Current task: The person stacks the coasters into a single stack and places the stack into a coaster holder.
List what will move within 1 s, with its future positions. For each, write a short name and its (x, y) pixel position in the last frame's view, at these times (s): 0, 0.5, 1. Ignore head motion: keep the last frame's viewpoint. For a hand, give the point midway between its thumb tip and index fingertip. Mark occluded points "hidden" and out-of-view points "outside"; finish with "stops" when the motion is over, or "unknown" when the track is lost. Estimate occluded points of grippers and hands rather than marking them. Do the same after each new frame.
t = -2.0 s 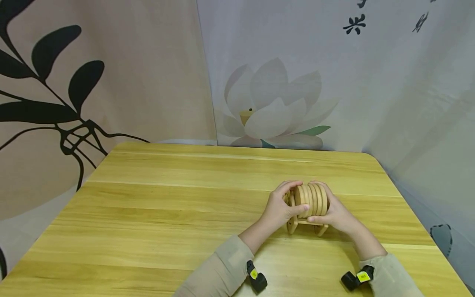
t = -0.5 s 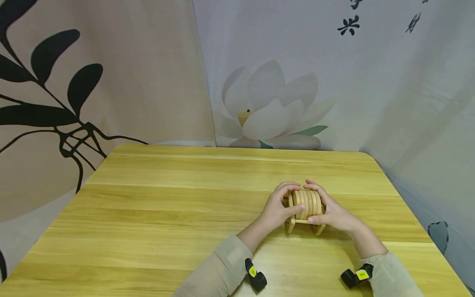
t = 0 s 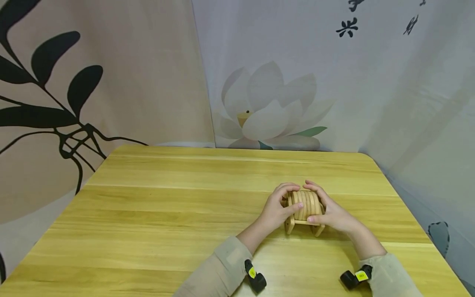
right hand: (301, 200) (304, 197) (308, 191)

